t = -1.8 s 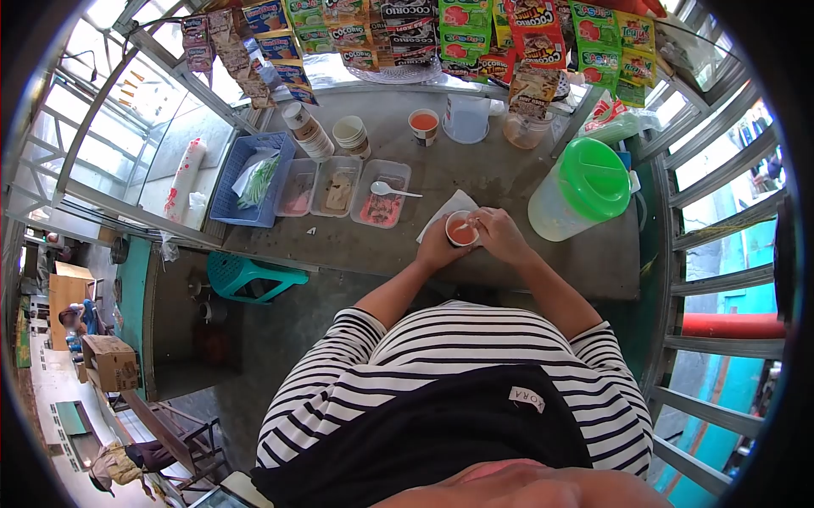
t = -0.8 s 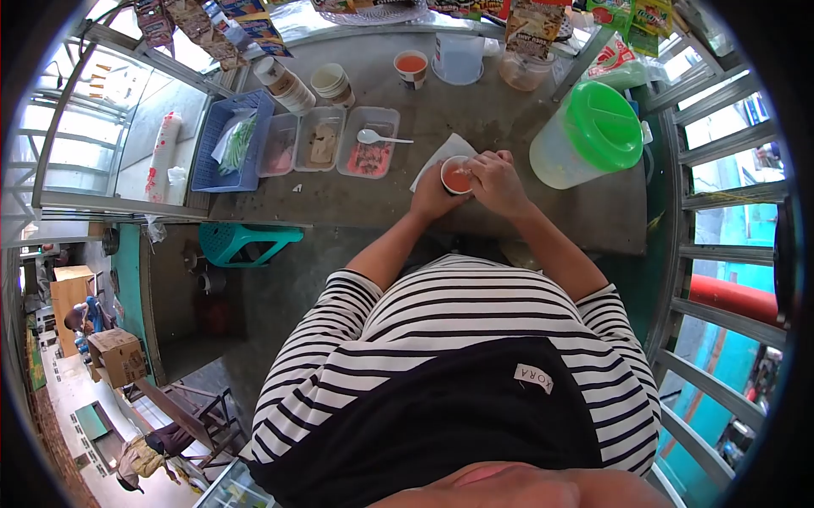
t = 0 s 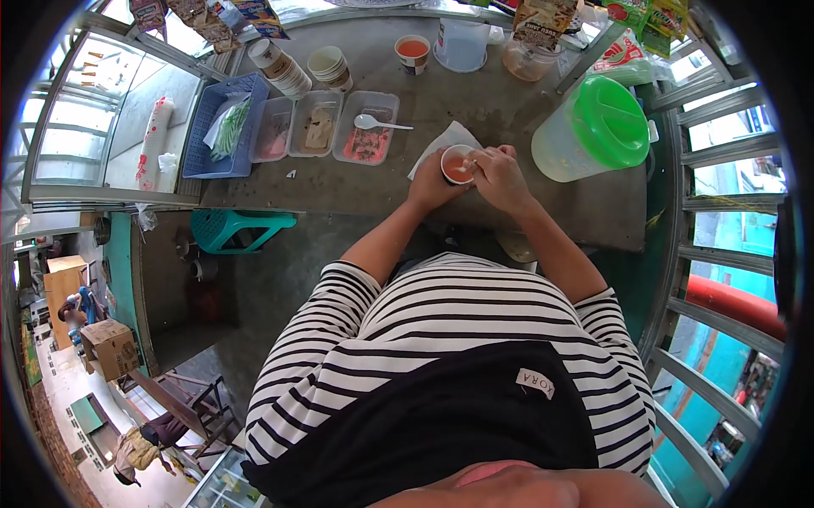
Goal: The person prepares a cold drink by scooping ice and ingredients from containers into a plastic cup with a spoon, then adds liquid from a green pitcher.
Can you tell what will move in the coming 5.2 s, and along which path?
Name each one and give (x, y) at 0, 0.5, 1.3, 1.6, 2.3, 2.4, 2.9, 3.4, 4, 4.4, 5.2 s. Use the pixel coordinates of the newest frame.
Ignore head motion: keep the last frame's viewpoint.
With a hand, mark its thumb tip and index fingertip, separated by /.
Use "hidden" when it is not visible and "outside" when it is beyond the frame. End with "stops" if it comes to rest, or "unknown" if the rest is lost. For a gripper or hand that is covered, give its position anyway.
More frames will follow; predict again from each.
paper cup of orange drink: (459, 166) (458, 166) (458, 165) (458, 167) (457, 165) (458, 166) (457, 166) (460, 150) (475, 135) (460, 122) (405, 110)
small white stirring spoon: (466, 165) (463, 163) (463, 156) (463, 161) (465, 159) (465, 160) (462, 163) (466, 147) (480, 140) (463, 131) (428, 110)
left hand: (470, 182)/(460, 153) (471, 183)/(459, 155) (471, 185)/(458, 151) (471, 185)/(459, 152) (470, 185)/(460, 154) (471, 185)/(460, 155) (470, 184)/(456, 153) (476, 171)/(459, 133) (491, 154)/(471, 109) (478, 145)/(454, 97) (416, 137)/(405, 85)
right hand: (473, 164)/(468, 161) (471, 160)/(469, 159) (469, 156)/(468, 155) (469, 165)/(465, 157) (467, 178)/(458, 170) (471, 170)/(461, 164) (469, 169)/(459, 164) (475, 153)/(467, 147) (495, 147)/(484, 134) (481, 143)/(473, 132) (462, 117)/(455, 119)

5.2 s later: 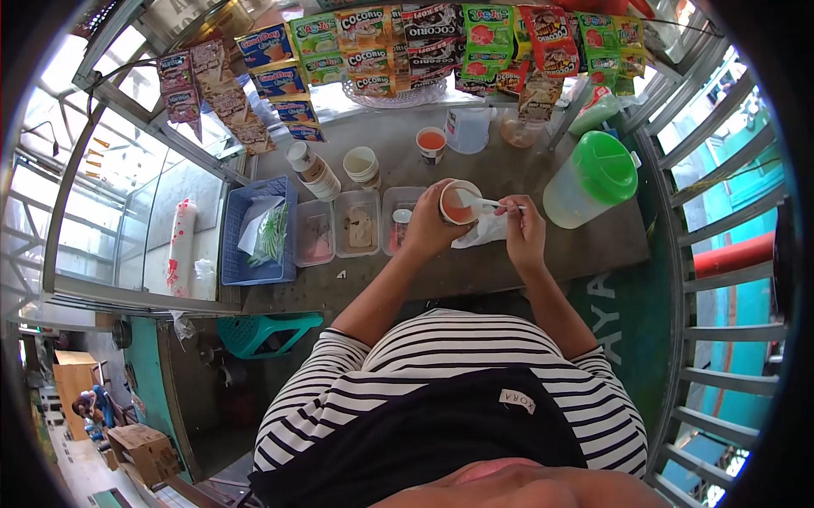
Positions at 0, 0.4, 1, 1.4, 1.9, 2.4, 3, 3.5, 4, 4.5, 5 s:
paper cup of orange drink: (459, 203) (469, 208) (470, 205) (464, 208) (464, 210) (483, 219) (500, 252) stops
small white stirring spoon: (481, 201) (482, 217) (484, 213) (490, 200) (485, 204) (496, 234) (510, 261) (508, 261) (511, 261) stops
plastic pitcher with green lid: (591, 180) (591, 180) (591, 180) (591, 180) (591, 180) (592, 178) (590, 178) (570, 192) (565, 205) stops
left hand: (473, 225)/(455, 181) (474, 230)/(463, 184) (476, 226)/(469, 182) (474, 230)/(466, 186) (477, 233)/(465, 186) (494, 240)/(479, 196) (513, 268)/(494, 237) stops
right hand: (510, 202)/(503, 204) (504, 216)/(495, 219) (501, 222)/(497, 220) (527, 205)/(514, 202) (548, 204)/(546, 186) (633, 186)/(627, 181) (626, 155)/(614, 154) (604, 163)/(584, 152) (596, 173)/(576, 162) stops

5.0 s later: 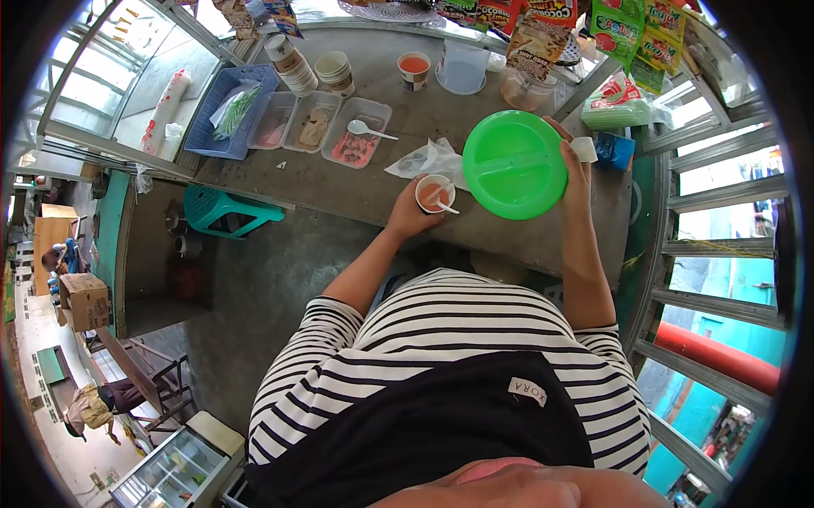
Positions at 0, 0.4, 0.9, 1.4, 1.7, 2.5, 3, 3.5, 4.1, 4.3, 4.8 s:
paper cup of orange drink: (435, 194) (435, 194) (435, 195) (435, 194) (436, 194) (429, 194) (339, 177) (301, 168) stops
small white stirring spoon: (448, 207) (446, 207) (445, 207) (447, 208) (448, 207) (443, 204) (353, 184) (313, 175) stops
plastic pitcher with green lid: (515, 165) (515, 165) (516, 166) (523, 165) (533, 164) (574, 162) stops
large white plastic spoon: (369, 131) (369, 131) (369, 131) (369, 131) (369, 131) (369, 131) (369, 131) (379, 133) (380, 121) stops
left hand: (444, 213)/(434, 178) (443, 213)/(434, 178) (442, 213)/(434, 178) (444, 215)/(431, 176) (445, 214)/(430, 176) (443, 212)/(429, 179) (359, 186)/(335, 164) (315, 180)/(300, 155) stops

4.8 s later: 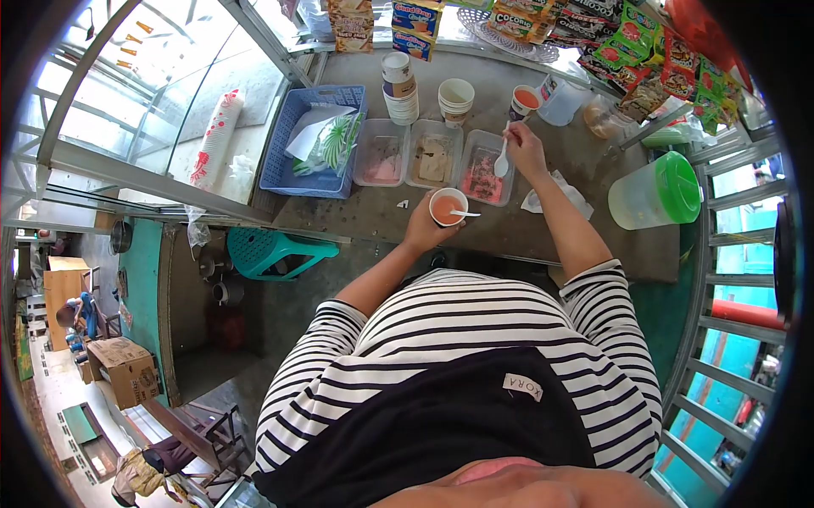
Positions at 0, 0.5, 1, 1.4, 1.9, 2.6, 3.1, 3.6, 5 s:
paper cup of orange drink: (448, 208) (449, 207) (448, 207) (448, 208) (449, 208) (448, 208) (448, 208) (448, 207) (570, 198)
small white stirring spoon: (464, 213) (465, 214) (465, 214) (465, 213) (465, 213) (465, 213) (465, 213) (465, 213) (593, 194)
large white plastic spoon: (504, 155) (502, 180) (501, 169) (481, 175) (474, 180) (476, 174) (478, 178) (503, 166) (493, 163)
right hand: (506, 131)/(508, 130) (511, 157)/(515, 158) (526, 150)/(524, 157) (498, 153)/(500, 160) (491, 156)/(495, 163) (493, 152)/(497, 160) (494, 153)/(499, 161) (529, 151)/(528, 158) (602, 196)/(595, 187)

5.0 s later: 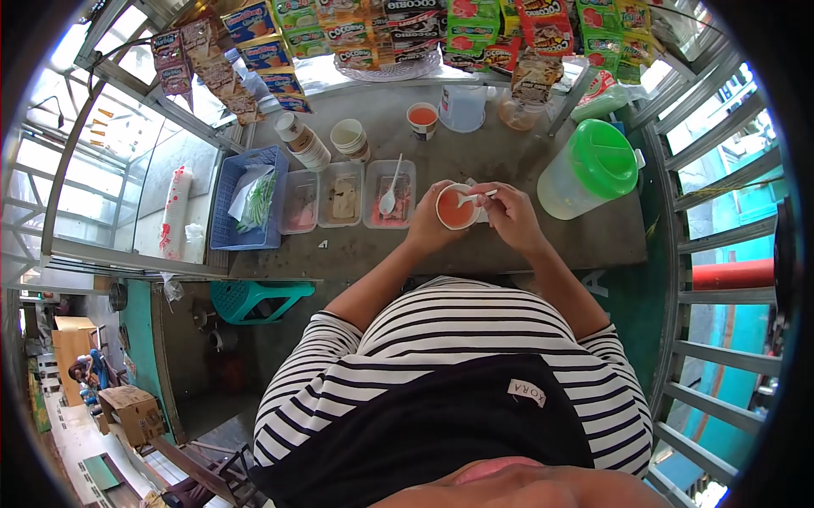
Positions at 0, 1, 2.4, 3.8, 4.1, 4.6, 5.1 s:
paper cup of orange drink: (458, 207) (486, 213) (505, 213) (498, 226) (496, 227) (500, 222) (502, 222)
small white stirring spoon: (472, 198) (499, 206) (519, 219) (515, 232) (510, 224) (523, 234) (514, 225)
left hand: (467, 224)/(454, 186) (500, 224)/(477, 191) (517, 232)/(498, 192) (512, 248)/(490, 204) (513, 247)/(489, 206) (514, 245)/(493, 202) (516, 243)/(497, 201)
right hand: (483, 197)/(473, 190) (521, 208)/(512, 203) (542, 216)/(535, 215) (531, 230)/(524, 227) (527, 225)/(518, 221) (534, 233)/(528, 232) (531, 228)/(523, 225)

